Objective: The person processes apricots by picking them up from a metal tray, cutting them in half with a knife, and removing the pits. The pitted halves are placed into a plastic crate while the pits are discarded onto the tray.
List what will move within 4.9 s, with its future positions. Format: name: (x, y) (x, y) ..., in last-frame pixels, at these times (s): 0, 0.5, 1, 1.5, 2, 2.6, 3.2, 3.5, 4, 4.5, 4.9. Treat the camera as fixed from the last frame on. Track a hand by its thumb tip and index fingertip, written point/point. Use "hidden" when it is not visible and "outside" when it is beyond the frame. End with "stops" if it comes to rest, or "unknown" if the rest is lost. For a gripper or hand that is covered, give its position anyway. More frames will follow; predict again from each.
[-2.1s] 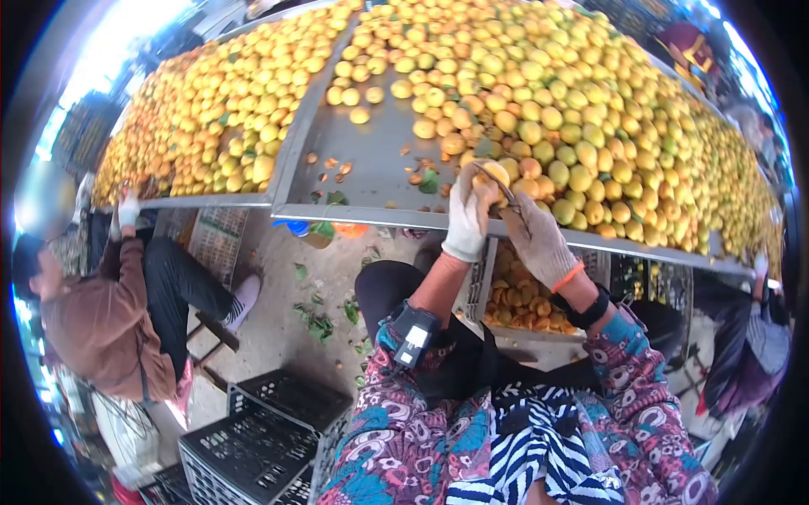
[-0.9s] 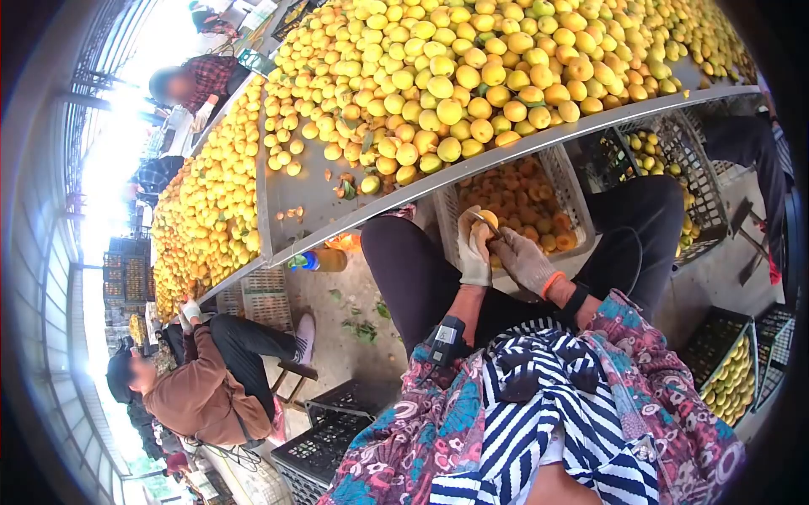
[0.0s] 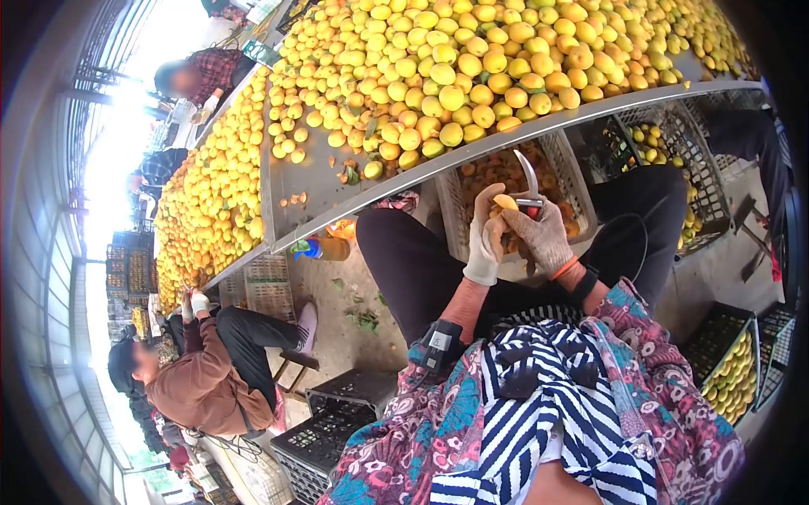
curved knife with red handle: (532, 193) (540, 191) (568, 158) (472, 73) (316, 95) (333, 77) (356, 93) (312, 83) (279, 105) (279, 130) (292, 107)
orange-yellow apricot: (503, 206) (516, 211) (485, 205) (460, 180) (395, 158) (344, 143) (339, 153) (314, 159) (323, 156) (321, 161) (319, 166)
left hand: (499, 213)/(503, 188) (514, 222)/(506, 193) (457, 192)/(489, 184) (473, 178)/(445, 154) (363, 126)/(371, 116) (330, 140)/(342, 139) (319, 155)/(333, 149) (296, 160)/(311, 153) (306, 155)/(316, 152) (317, 157)/(328, 151) (298, 166)/(312, 163)
right hand: (506, 216)/(507, 209) (521, 197)/(519, 203) (555, 163)/(546, 174) (448, 75)/(436, 86) (304, 122)/(306, 114) (335, 80)/(323, 95) (349, 95)/(346, 110) (307, 88)/(309, 103) (278, 117)/(278, 118) (280, 129)/(278, 138) (286, 113)/(291, 125)

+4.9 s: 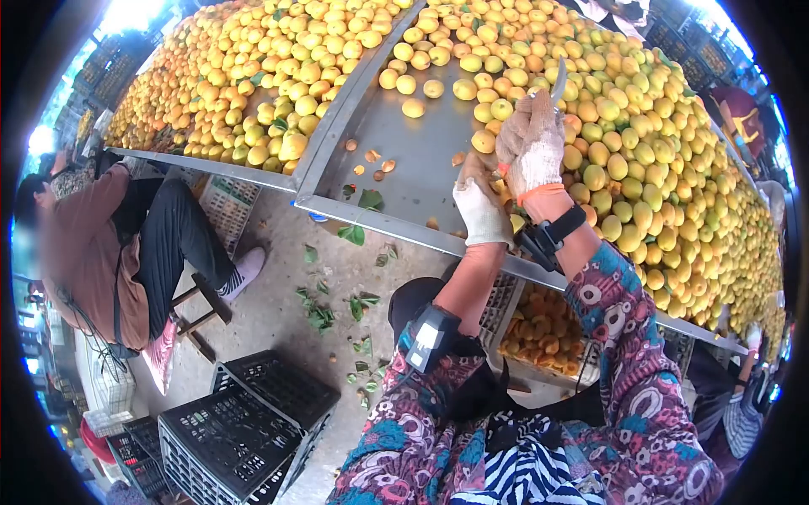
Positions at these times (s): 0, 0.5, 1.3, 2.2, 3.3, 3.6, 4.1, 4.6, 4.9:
curved knife with red handle: (555, 101) (518, 82) (675, 210) (681, 136) (566, 202) (579, 213) (578, 217) (541, 178) (514, 181)
orange-yellow apricot: (498, 184) (478, 170) hidden hidden hidden hidden hidden hidden hidden
greenish-yellow apricot: (513, 224) (513, 224) hidden (542, 195) (536, 189) (537, 197) (543, 197) (519, 167) (487, 164)
left hand: (472, 155)/(488, 169) (449, 146)/(473, 152) (547, 226)/(529, 210) (548, 219)/(548, 176) (543, 212)/(547, 170) (545, 223)/(550, 182) (553, 219)/(556, 184) (511, 161)/(528, 159) (494, 155)/(494, 157)
right hand: (539, 94)/(526, 110) (508, 85)/(502, 97) (655, 213)/(647, 221) (665, 143)/(639, 152) (572, 233)/(578, 220) (581, 239)/(587, 226) (574, 241)/(577, 226) (534, 200)/(539, 186) (514, 207)/(517, 181)

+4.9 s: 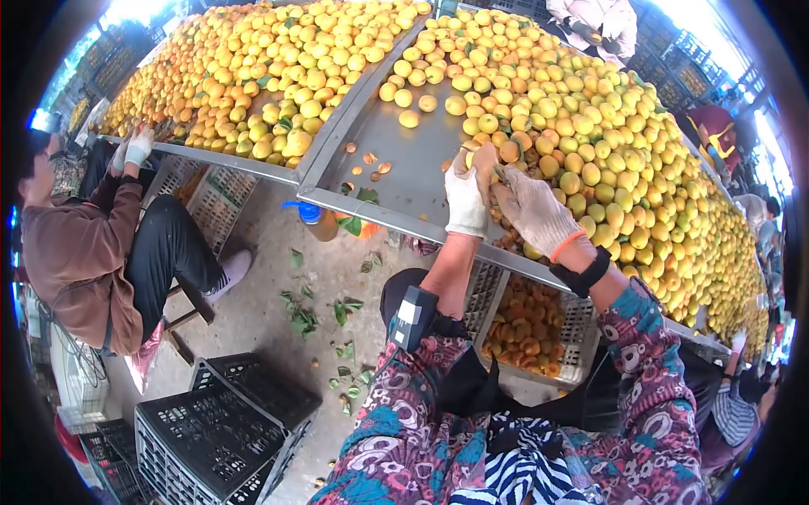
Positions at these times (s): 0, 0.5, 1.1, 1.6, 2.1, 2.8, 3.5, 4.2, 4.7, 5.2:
curved knife with red handle: (501, 174) (502, 172) (624, 209) (664, 289) (678, 172) (585, 146) (580, 127) (588, 122) (565, 120) (571, 125)
greenish-yellow apricot: (478, 160) (485, 159) (594, 216) (642, 292) (564, 204) (536, 209) (531, 208) (525, 196) (517, 193) (510, 191)
left hand: (485, 151)/(484, 155) (481, 157)/(488, 160) (583, 228)/(595, 207) (629, 298)/(636, 271) (574, 206)/(576, 200) (530, 184)/(540, 190) (535, 181)/(544, 182) (535, 203)/(524, 177) (504, 167)/(516, 175) (497, 168)/(509, 180)
right hand: (501, 195)/(503, 176) (494, 184)/(483, 188) (603, 216)/(598, 221) (652, 290)/(643, 299) (664, 163)/(644, 162) (553, 146)/(553, 131) (567, 118)/(557, 147) (565, 123)/(559, 116) (557, 124)/(546, 119) (556, 112)/(548, 136)

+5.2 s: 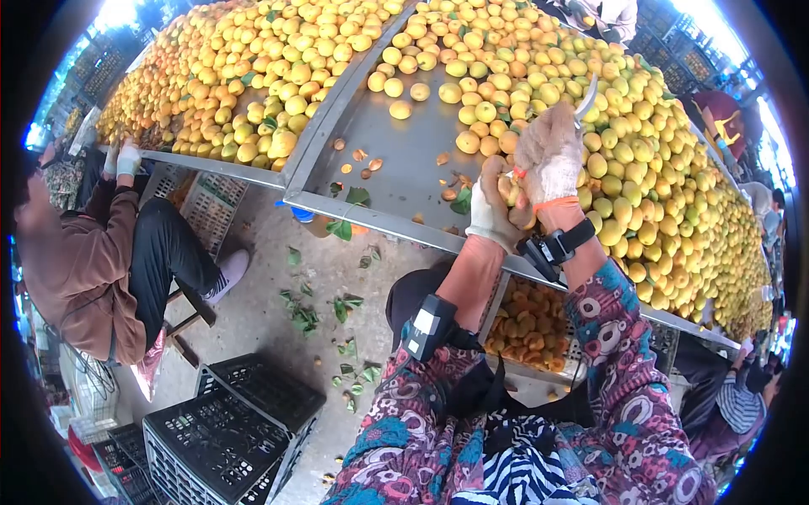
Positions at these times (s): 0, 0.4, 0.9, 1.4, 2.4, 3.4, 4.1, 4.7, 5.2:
curved knife with red handle: (578, 117) (545, 109) (520, 157) (627, 184) (579, 224) (542, 196) (507, 180) (517, 178) (523, 182)
greenish-yellow apricot: (509, 188) (478, 168) (487, 168) (580, 324) hidden hidden hidden hidden hidden
yellow apricot: hidden hidden hidden hidden (528, 183) (506, 172) (492, 165) (497, 165) (505, 168)
left hand: (495, 164)/(509, 177) (458, 151)/(475, 156) (455, 148)/(475, 156) (590, 276)/(590, 268) (541, 204)/(535, 162) (512, 176)/(509, 154) (481, 155)/(508, 154) (490, 150)/(496, 169) (501, 155)/(509, 170)
right hand: (561, 103)/(551, 130) (532, 112)/(528, 115) (505, 175)/(519, 168) (618, 193)/(615, 199) (577, 243)/(573, 243) (537, 215)/(538, 203) (504, 198)/(509, 174) (508, 197)/(510, 175) (517, 197)/(517, 180)

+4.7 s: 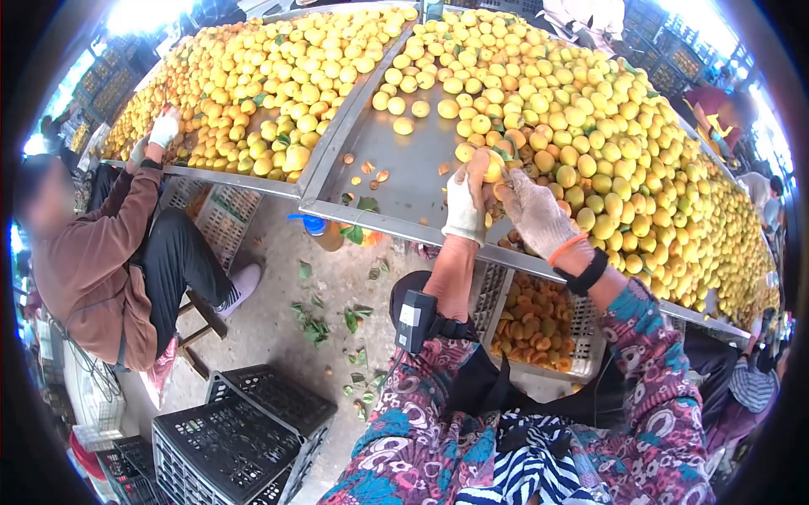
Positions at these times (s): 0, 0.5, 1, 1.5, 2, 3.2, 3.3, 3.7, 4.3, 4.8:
curved knife with red handle: (508, 177) (513, 180) (516, 177) (517, 180) (569, 146) (667, 268) (672, 273) (658, 210) (622, 119) (567, 137)
yellow apricot: (489, 167) (497, 169) (503, 171) (503, 171) (507, 169) (655, 276) (651, 278) (598, 226) (532, 188) (512, 181)
left hand: (482, 153)/(489, 171) (492, 157)/(500, 171) (502, 168)/(504, 161) (497, 168)/(508, 158) (504, 165)/(513, 153) (627, 295)/(637, 264) (631, 295)/(638, 269) (601, 230)/(602, 212) (522, 172)/(542, 184) (525, 175)/(533, 184)
right hand: (500, 194)/(502, 175) (508, 192)/(508, 179) (514, 198)/(509, 175) (510, 195)/(506, 189) (543, 176)/(545, 168) (666, 274)/(650, 283) (665, 275)/(649, 283) (645, 216)/(631, 215) (599, 116)/(583, 119) (566, 135)/(554, 124)

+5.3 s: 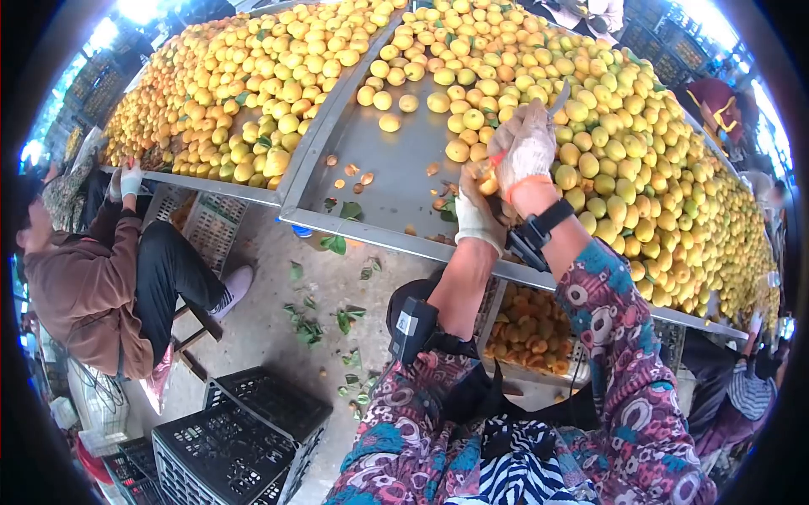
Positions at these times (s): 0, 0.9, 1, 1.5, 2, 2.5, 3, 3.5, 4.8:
curved knife with red handle: (550, 115) (586, 185) (586, 185) (600, 194) (637, 290) (598, 231) (561, 225) (569, 225) (560, 215)
yellow apricot: (487, 181) (549, 201) (554, 193) (566, 204) hidden hidden hidden hidden hidden
yellow apricot: (470, 225) (470, 225) (470, 225) (470, 225) (494, 210) (531, 188) (521, 193) (521, 195) (533, 200)
left hand: (462, 160)/(492, 166) (540, 190)/(542, 184) (552, 193)/(548, 188) (545, 199)/(537, 196) (489, 221)/(473, 208) (525, 195)/(534, 169) (530, 215)/(530, 170) (530, 219)/(531, 174) (537, 207)/(538, 177)
right hand: (537, 100)/(525, 117) (555, 197)/(563, 191) (560, 195)/(570, 192) (577, 208)/(581, 206) (623, 299)/(617, 294) (593, 246)/(584, 243) (563, 250)/(569, 240) (569, 248)/(578, 241) (556, 232)/(564, 223)

